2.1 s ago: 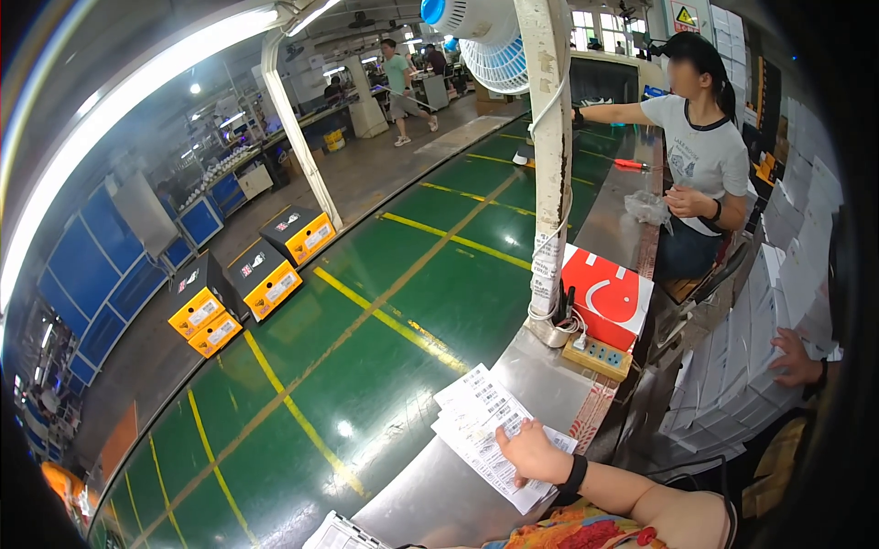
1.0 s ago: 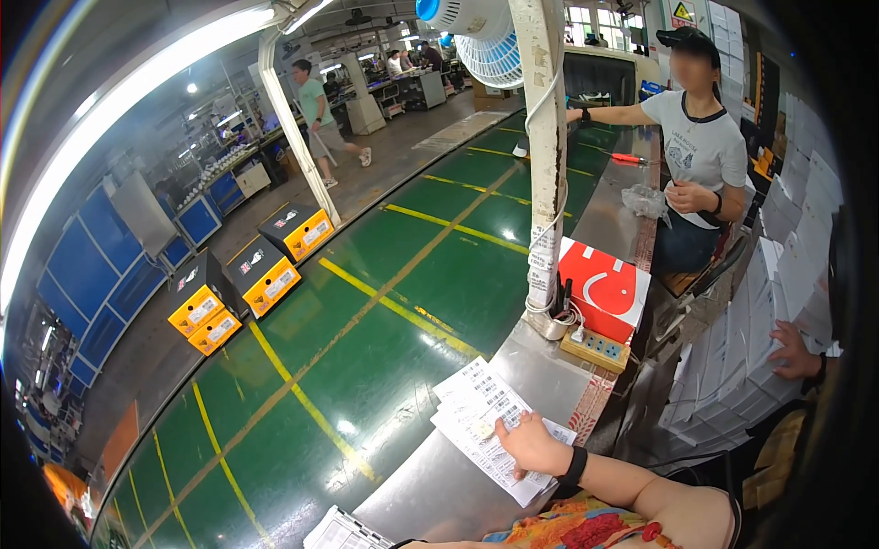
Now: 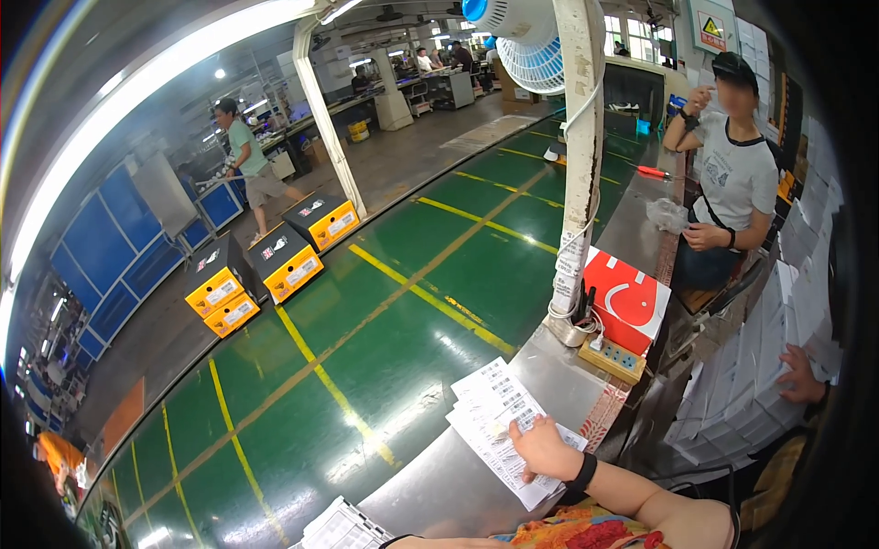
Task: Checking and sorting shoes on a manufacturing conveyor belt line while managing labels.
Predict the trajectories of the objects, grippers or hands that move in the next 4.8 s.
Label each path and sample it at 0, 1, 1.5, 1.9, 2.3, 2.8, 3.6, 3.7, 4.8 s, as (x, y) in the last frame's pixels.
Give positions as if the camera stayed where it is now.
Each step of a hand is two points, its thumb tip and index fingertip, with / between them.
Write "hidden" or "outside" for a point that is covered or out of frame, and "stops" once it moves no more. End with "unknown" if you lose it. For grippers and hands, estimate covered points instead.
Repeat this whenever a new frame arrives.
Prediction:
right hand: (530, 480)/(518, 424) (530, 482)/(520, 422) (533, 481)/(523, 421) (535, 481)/(525, 420) (537, 479)/(524, 418) (555, 466)/(542, 405) (553, 468)/(540, 406) (553, 468)/(540, 406) (510, 543)/(495, 522)

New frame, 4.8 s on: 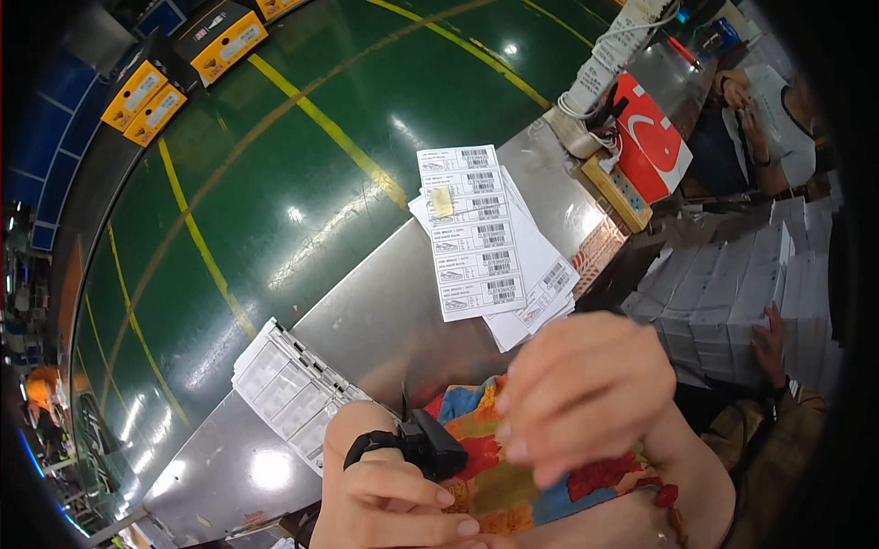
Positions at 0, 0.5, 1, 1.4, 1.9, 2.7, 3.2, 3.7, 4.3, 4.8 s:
left hand: (517, 531)/outside (493, 548)/outside outside outside outside outside outside (499, 541)/outside outside outside
right hand: (527, 462)/(513, 432) outside/(522, 544) (557, 545)/(540, 537) outside/(550, 542) (535, 544)/(532, 538) (522, 530)/(517, 521) (526, 539)/(521, 527) unknown

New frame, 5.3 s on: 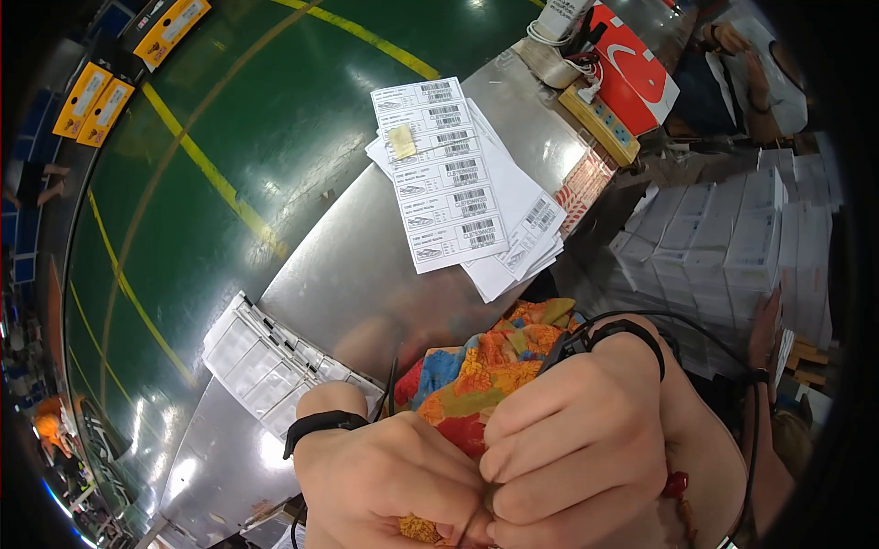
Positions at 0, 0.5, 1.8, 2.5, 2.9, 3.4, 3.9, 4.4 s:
left hand: outside/(463, 535) outside/(451, 547) outside/(453, 534) outside/(442, 536) (436, 548)/(438, 528) (443, 534)/(442, 522) outside (461, 540)/(459, 539)
right hand: (503, 524)/(501, 515) (473, 528)/(476, 522) (461, 541)/(483, 513) (467, 532)/(473, 517) (480, 531)/(482, 518) outside outside/(484, 545) (475, 548)/(476, 531)

